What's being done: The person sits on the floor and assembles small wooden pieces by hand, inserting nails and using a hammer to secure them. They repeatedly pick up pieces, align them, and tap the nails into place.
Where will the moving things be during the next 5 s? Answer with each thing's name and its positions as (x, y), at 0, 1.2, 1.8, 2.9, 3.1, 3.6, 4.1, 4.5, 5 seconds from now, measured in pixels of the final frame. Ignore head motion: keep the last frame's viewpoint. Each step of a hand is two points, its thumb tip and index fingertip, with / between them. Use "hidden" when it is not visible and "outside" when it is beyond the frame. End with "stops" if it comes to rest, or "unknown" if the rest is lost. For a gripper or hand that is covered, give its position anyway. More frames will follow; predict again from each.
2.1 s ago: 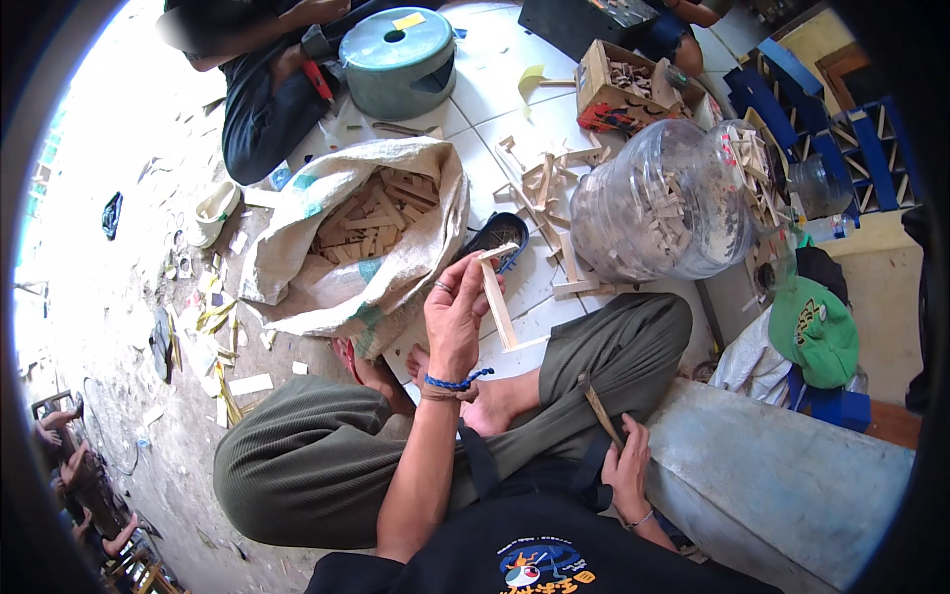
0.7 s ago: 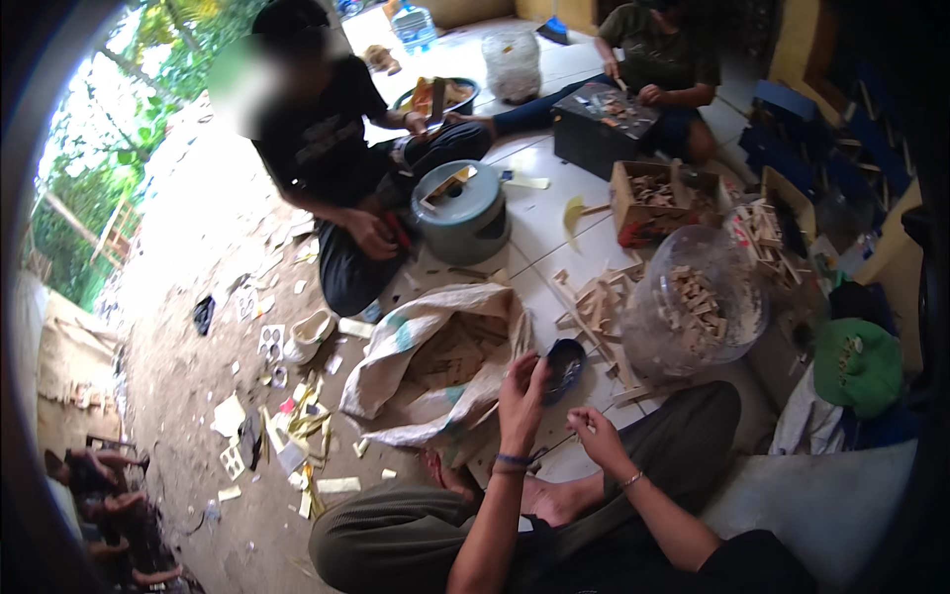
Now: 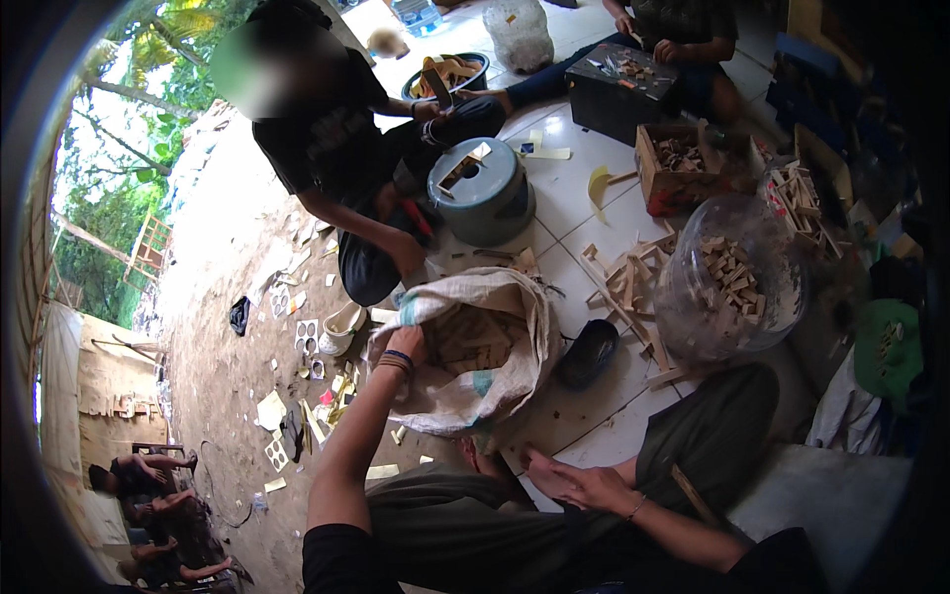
short wooden piece with nails: hidden hidden hidden (582, 366) (618, 392) (704, 383) (712, 381) (703, 393) (673, 450)
long wooden strip: hidden (516, 337) (530, 339) (516, 368) (571, 358) (674, 399) (635, 362) (638, 425) (637, 438)
left hand: (425, 346)/(420, 342) (506, 353)/(501, 351) (523, 348)/(521, 342) (513, 315)/(553, 347) (569, 331)/(597, 339) (670, 419)/(685, 382) (607, 341)/(630, 337) (635, 433)/(623, 396) (635, 447)/(639, 430)
right hand: (564, 494)/(554, 466) (572, 488)/(568, 460) (570, 487)/(572, 460) (587, 372)/(582, 366) (626, 396)/(621, 388) (714, 391)/(707, 374) (721, 394)/(712, 378) (713, 400)/(703, 381) (683, 444)/(672, 429)

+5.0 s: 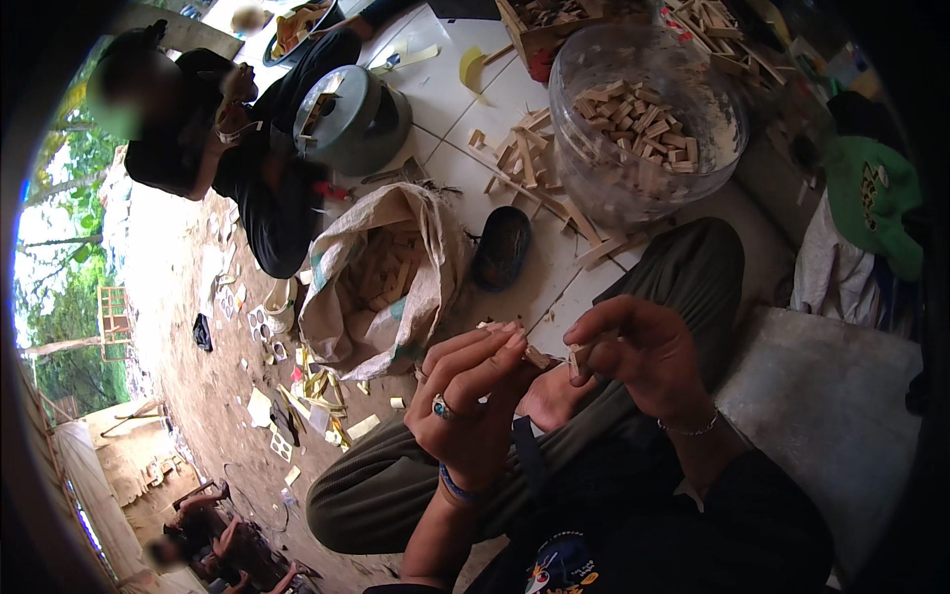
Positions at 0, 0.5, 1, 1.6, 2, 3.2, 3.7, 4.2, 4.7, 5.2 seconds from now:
short wooden piece with nails: (574, 361) (555, 365) (563, 372) (567, 381) (572, 386) (574, 382) (573, 382) (572, 383) (575, 377) (549, 295)
long wooden strip: (527, 350) (524, 358) (539, 369) (551, 376) (557, 381) (560, 379) hidden hidden hidden hidden
left hand: (535, 360)/(519, 343) (528, 370)/(515, 349) (538, 380)/(529, 359) (548, 387)/(539, 365) (553, 393)/(546, 369) (551, 398)/(554, 367) (554, 394)/(557, 369) (554, 400)/(556, 370) (559, 394)/(562, 368) (545, 308)/(536, 290)
right hand: (585, 352)/(569, 332) (566, 354)/(545, 345) (576, 363)/(551, 355) (582, 372)/(559, 364) (586, 377)/(562, 369) (586, 376)/(574, 370) (582, 374)/(572, 372) (580, 378)/(581, 381) (583, 373)/(586, 381) (553, 294)/(555, 298)

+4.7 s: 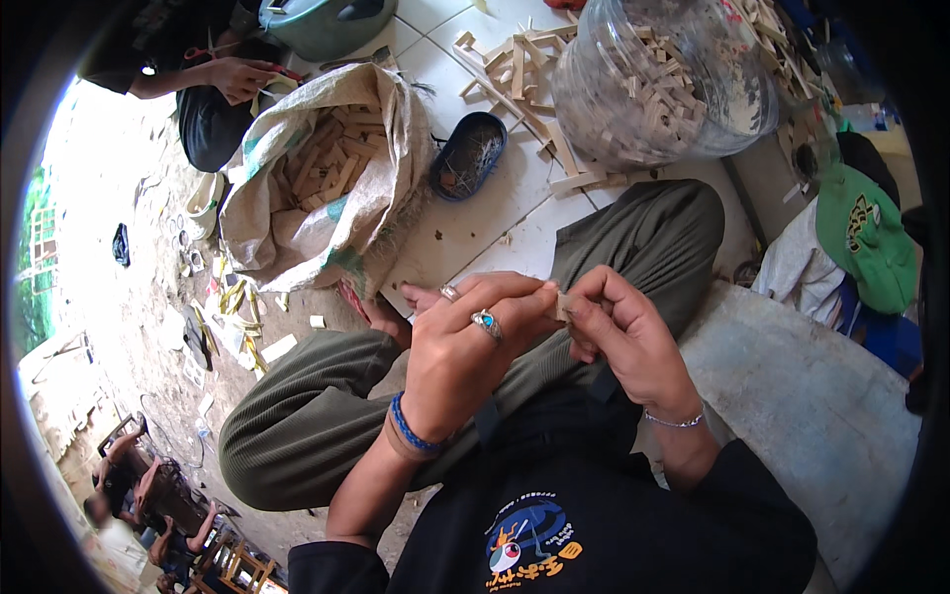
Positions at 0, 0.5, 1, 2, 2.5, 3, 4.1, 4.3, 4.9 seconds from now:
wooden-handled hammer: hidden (617, 331) (617, 331) (617, 331) (617, 331) (621, 333) (558, 243) stops
short wooden piece with nails: (563, 306) (519, 214) (521, 201) (529, 204) (536, 205) stops
left hand: (540, 325)/(555, 293) (513, 227)/(505, 206) (515, 210)/(508, 195) (529, 212)/(519, 191) (518, 213)/(519, 200) (519, 219)/(520, 204) stops
right hand: (572, 303)/(571, 313) (524, 213)/(522, 219) (521, 197)/(518, 198) (537, 197)/(535, 199) (531, 203)/(529, 202) (639, 343)/(650, 325) (583, 267)/(570, 226) stops

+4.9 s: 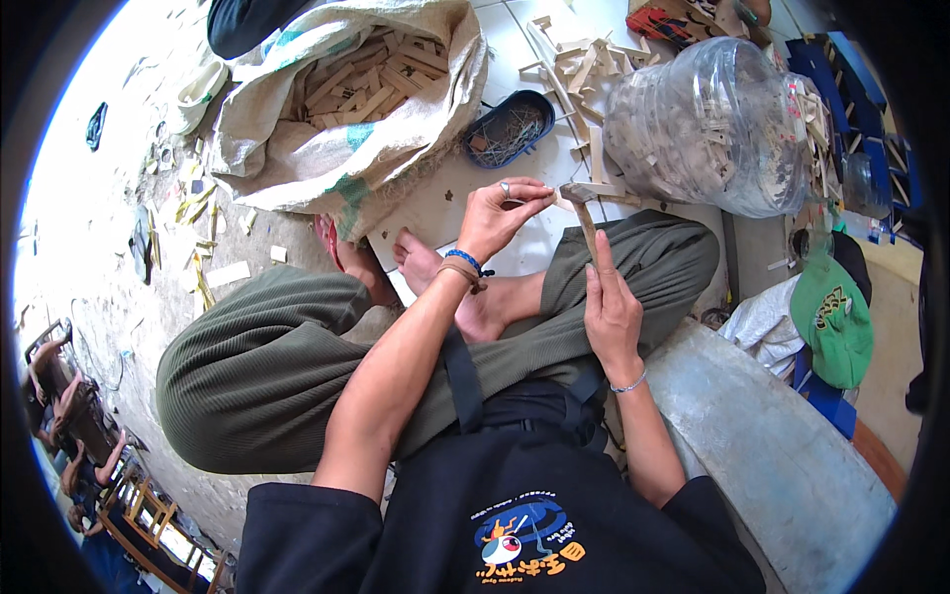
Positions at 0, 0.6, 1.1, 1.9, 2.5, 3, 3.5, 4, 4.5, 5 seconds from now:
wooden-handled hammer: (592, 241) (592, 237) (578, 236) (578, 236) (587, 239) (621, 217) (567, 197) (573, 178) (583, 214) (616, 284)
short wooden piece with nails: (561, 199) (557, 195) (557, 195) (558, 196) (554, 192) (564, 156) (518, 196) (484, 197) (479, 171) (521, 173)
long wooden strip: hidden hidden hidden hidden hidden (563, 217) (545, 215) (541, 200) hidden hidden
left hand: (545, 205)/(546, 192) (545, 201)/(542, 170) (546, 199)/(539, 177) (545, 198)/(537, 174) (545, 199)/(533, 176) (551, 171)/(544, 162) (513, 197)/(513, 208) (513, 201)/(508, 185) (491, 192)/(477, 151) (529, 185)/(519, 166)
right hand: (590, 271)/(599, 231) (589, 268)/(599, 228) (586, 266)/(595, 226) (585, 268)/(590, 227) (583, 264)/(592, 226) (582, 241)/(602, 219) (554, 220)/(567, 225) (555, 200)/(567, 209) (590, 228)/(600, 222) (622, 301)/(638, 299)

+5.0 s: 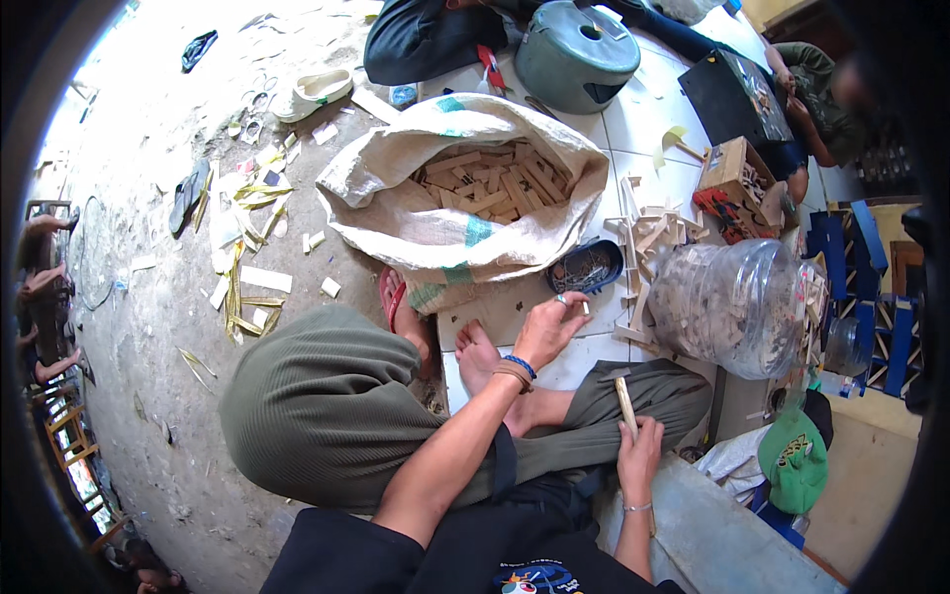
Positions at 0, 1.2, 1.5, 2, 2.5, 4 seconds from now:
wooden-handled hammer: (628, 413) (618, 469) (618, 469) hidden hidden hidden
short wooden piece with nails: (583, 306) hidden hidden hidden (537, 303) (648, 350)
small flat wooden piece: hidden hidden hidden (568, 272) (583, 314) hidden
left hand: (587, 318)/(583, 300) (574, 322)/(585, 313) (557, 327)/(567, 317) (573, 313)/(568, 305) (551, 306)/(547, 299) (641, 355)/(652, 335)
right hand: (626, 427)/(638, 427) (526, 211)/(518, 207) (516, 207)/(515, 211) (572, 280)/(572, 277) (584, 315)/(588, 316) (635, 386)/(637, 382)

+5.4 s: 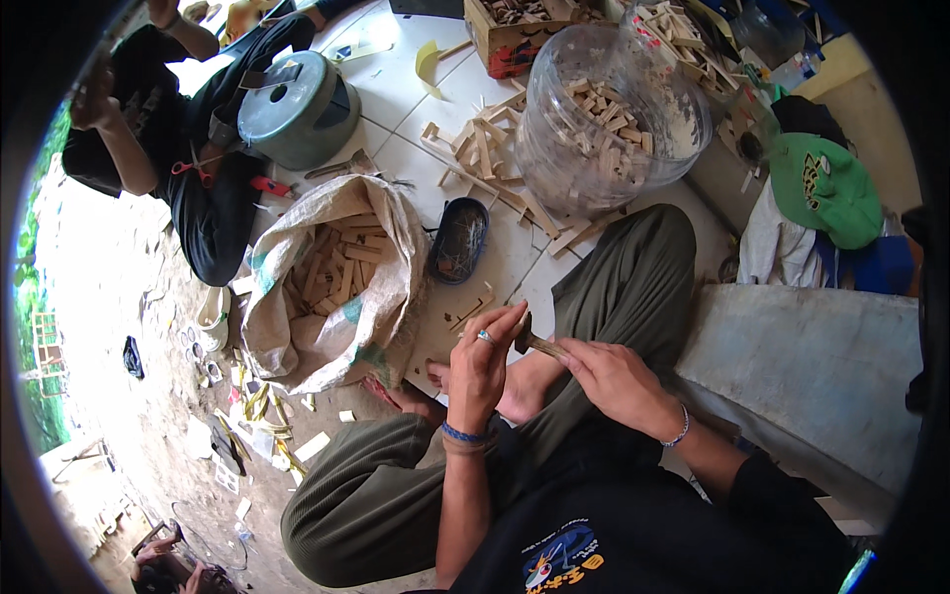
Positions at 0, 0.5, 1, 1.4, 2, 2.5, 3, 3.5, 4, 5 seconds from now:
wooden-handled hammer: (561, 352) (558, 355) (560, 357) (551, 358) (553, 366) (534, 314) (484, 262) (534, 257) (547, 282) (548, 258)
short wooden piece with nails: hidden hidden hidden hidden (514, 329) (468, 287) (465, 293) (461, 298) (448, 317) hidden
left hand: (513, 332)/(521, 303) (509, 333)/(516, 304) (511, 340)/(516, 315) (507, 338)/(509, 317) (507, 339)/(516, 321) (466, 302)/(465, 287) (422, 297)/(413, 279) (450, 297)/(444, 285) (476, 317)/(454, 305) (480, 306)/(466, 286)
right hand: (567, 358)/(561, 342) (566, 361)/(565, 349) (567, 367)/(569, 354) (560, 367)/(556, 350) (564, 371)/(553, 356) (537, 321)/(532, 304) (480, 265)/(493, 265) (512, 268)/(534, 260) (532, 298)/(545, 292) (529, 277)/(531, 269)

